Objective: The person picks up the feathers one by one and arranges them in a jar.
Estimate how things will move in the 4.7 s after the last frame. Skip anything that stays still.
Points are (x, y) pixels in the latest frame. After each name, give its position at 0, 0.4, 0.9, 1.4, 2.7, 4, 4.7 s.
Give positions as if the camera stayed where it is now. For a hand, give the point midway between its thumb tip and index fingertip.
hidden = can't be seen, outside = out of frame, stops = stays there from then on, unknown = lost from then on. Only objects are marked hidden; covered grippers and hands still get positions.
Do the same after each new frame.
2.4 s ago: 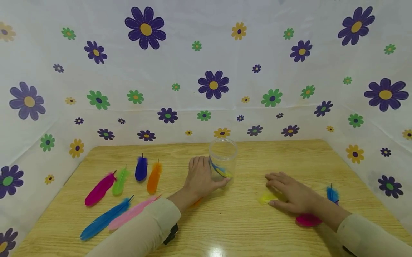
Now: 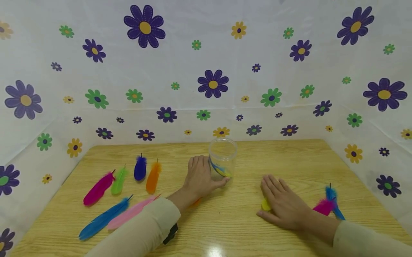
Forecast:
yellow feather: (267, 203) (265, 201) (264, 190) (269, 177) (263, 168) (247, 130) (239, 136)
right hand: (250, 192) (251, 188) (252, 181) (251, 168) (247, 152) (238, 116) (230, 117)

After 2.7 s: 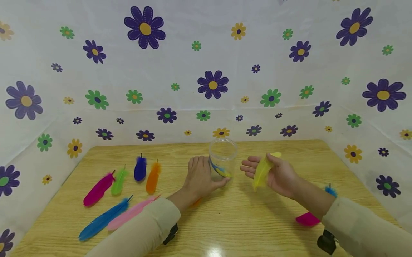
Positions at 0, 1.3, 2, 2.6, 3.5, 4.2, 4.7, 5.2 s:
yellow feather: (263, 168) (246, 131) (238, 137) (223, 164) stops
right hand: (247, 153) (238, 116) (230, 117) (232, 118) (237, 124) (245, 130) (251, 140) (251, 152)

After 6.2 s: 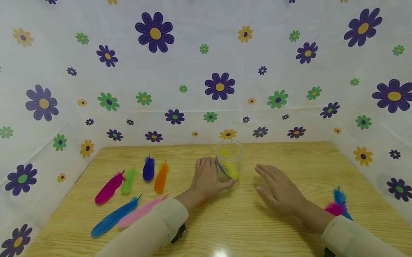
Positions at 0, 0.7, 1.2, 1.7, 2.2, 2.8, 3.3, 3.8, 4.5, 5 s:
magenta feather: (330, 211) (330, 211) (330, 211) (330, 211) (330, 211) (330, 211) (330, 211) (330, 211) (318, 219) (319, 220)
right hand: (247, 174) (249, 178) (257, 179) (264, 179) (274, 179) (285, 180) (294, 181) (301, 183) (297, 188) (289, 185)

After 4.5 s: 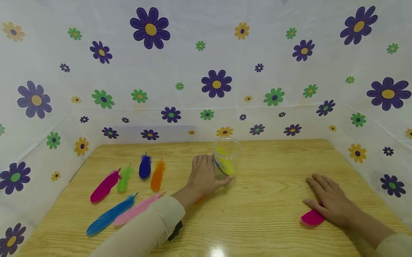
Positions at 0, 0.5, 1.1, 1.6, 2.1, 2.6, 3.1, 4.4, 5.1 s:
magenta feather: (315, 216) (315, 217) (292, 209) (289, 205) (292, 202) (292, 202) (292, 202) (277, 203) (276, 193)
small light blue feather: hidden (337, 192) (311, 183) (313, 186) (311, 186) stops
right hand: (293, 185) (285, 182) (264, 176) (254, 165) (266, 171) (280, 178) (282, 192) (261, 197) (264, 188)

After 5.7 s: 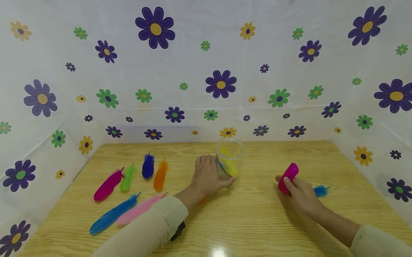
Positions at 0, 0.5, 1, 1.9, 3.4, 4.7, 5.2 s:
magenta feather: (288, 179) (283, 188) (285, 185) (284, 173) (278, 153) (277, 144) (273, 129)
right hand: (270, 173) (270, 172) (270, 168) (270, 156) (267, 137) (267, 128) (268, 115)

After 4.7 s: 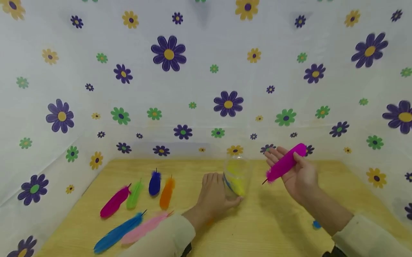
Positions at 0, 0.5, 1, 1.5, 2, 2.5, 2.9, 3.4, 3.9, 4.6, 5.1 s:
magenta feather: (286, 163) (280, 148) (268, 145) (256, 148) (235, 184) stops
right hand: (275, 147) (275, 134) (261, 131) (246, 134) (241, 137) (245, 145) (248, 151) (255, 157) (259, 169) (262, 184) (262, 192)

